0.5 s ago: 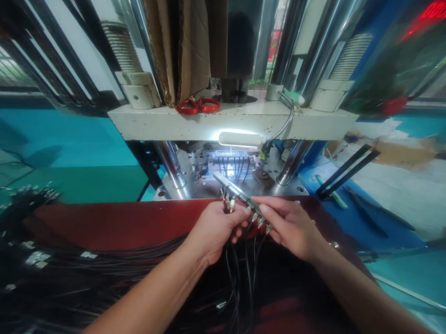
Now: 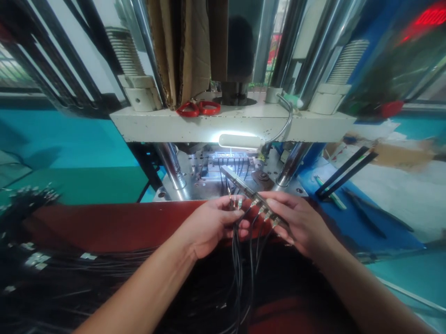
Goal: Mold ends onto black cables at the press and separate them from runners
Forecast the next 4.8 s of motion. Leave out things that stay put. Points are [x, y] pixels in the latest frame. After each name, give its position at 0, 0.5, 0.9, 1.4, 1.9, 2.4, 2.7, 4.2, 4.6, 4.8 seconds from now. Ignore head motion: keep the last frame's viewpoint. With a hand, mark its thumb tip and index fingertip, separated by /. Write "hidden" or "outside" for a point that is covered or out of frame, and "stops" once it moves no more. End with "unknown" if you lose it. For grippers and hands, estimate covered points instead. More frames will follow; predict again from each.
left hand: [246, 213]/[248, 199] [242, 199]/[240, 190] [238, 189]/[247, 197] [247, 201]/[251, 211] [249, 203]/[248, 216] [242, 208]/[239, 189] [248, 211]/[239, 208] [239, 201]/[234, 210] [236, 195]/[235, 198] [230, 194]/[230, 187]

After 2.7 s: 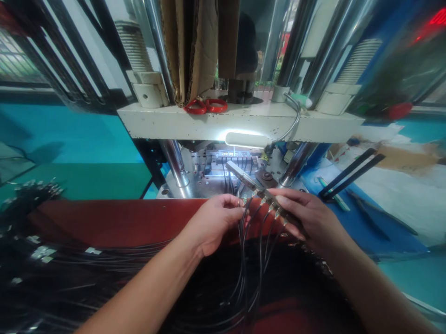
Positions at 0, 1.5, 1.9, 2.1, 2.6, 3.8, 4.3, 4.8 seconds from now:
metal cable jig bar: [263, 193] [255, 202] [259, 199] [260, 197] [259, 199] [262, 196] [255, 200] [242, 221]
bunch of black cables with metal plugs: [253, 260] [250, 264] [250, 260] [251, 260] [251, 261] [251, 257] [254, 265] [246, 279]
left hand: [252, 210]/[243, 207] [243, 200]/[239, 209] [240, 194]/[240, 197] [235, 193]/[234, 186] [239, 193]/[235, 203] [232, 205]/[226, 199] [222, 202]/[219, 194] [237, 207]/[230, 195]
right hand: [277, 198]/[265, 190] [270, 206]/[258, 199] [271, 202]/[261, 195] [274, 200]/[263, 194] [272, 203]/[261, 194] [270, 207]/[264, 197] unknown

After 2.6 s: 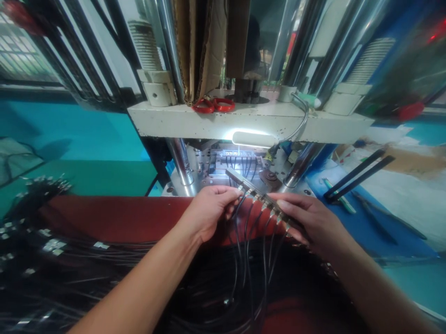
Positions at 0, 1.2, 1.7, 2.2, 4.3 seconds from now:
metal cable jig bar: [263, 199] [267, 195] [262, 197] [254, 214] [232, 213]
bunch of black cables with metal plugs: [256, 260] [256, 255] [262, 257] [260, 262] [240, 252]
bunch of black cables with molded ends: [243, 168] [243, 168] [243, 168] [243, 168] [252, 182]
left hand: [244, 192]/[240, 202] [237, 204]/[230, 198] [226, 201]/[224, 193] [242, 206]/[235, 194] [260, 205]/[255, 221]

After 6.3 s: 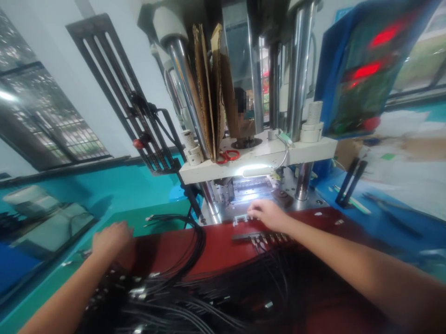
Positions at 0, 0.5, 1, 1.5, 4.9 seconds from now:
metal cable jig bar: [256, 235] [256, 235] [256, 235] [256, 235] [251, 186]
bunch of black cables with metal plugs: [275, 271] [275, 271] [275, 271] [275, 271] [251, 224]
small plastic runner: [241, 220] [246, 222] [407, 214] hidden hidden
left hand: [144, 220]/[142, 227] [237, 228]/[240, 224] [233, 224]/[234, 218] unknown
right hand: [250, 212]/[250, 216] [252, 214]/[251, 218] [411, 219]/[405, 217] outside [266, 188]/[265, 181]

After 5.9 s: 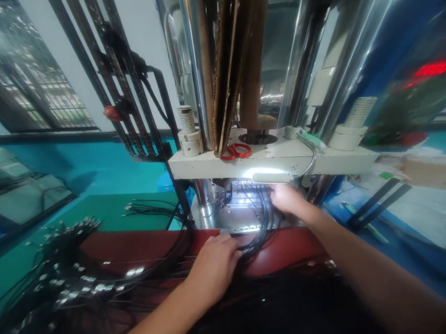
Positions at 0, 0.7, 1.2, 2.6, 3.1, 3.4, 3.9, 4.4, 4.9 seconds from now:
metal cable jig bar: [252, 188] [250, 188] [248, 189] [240, 190] [248, 188] [252, 188] stops
left hand: [242, 251]/[242, 256] [240, 242]/[242, 243] [237, 244]/[242, 247] [238, 248]/[242, 250] [232, 206]/[243, 195] [236, 194]/[243, 183] [236, 195]/[244, 185] [243, 194]/[248, 185] [238, 197]/[250, 185]
right hand: [271, 194]/[268, 189] [263, 188]/[263, 187] [262, 190]/[261, 187] [250, 192]/[253, 191] [255, 192]/[254, 191] [255, 202]/[253, 202] [260, 204]/[255, 199] [255, 201]/[253, 204] [261, 200]/[259, 198]

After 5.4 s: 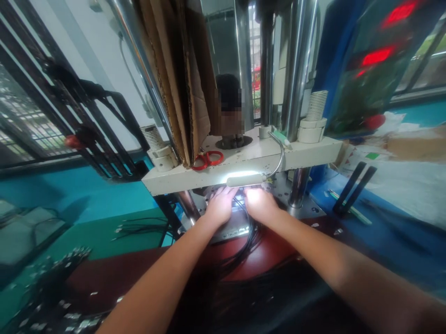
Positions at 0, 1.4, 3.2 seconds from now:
right hand: [247, 198]/[245, 196] [246, 199]/[242, 194] [256, 191]/[258, 187]

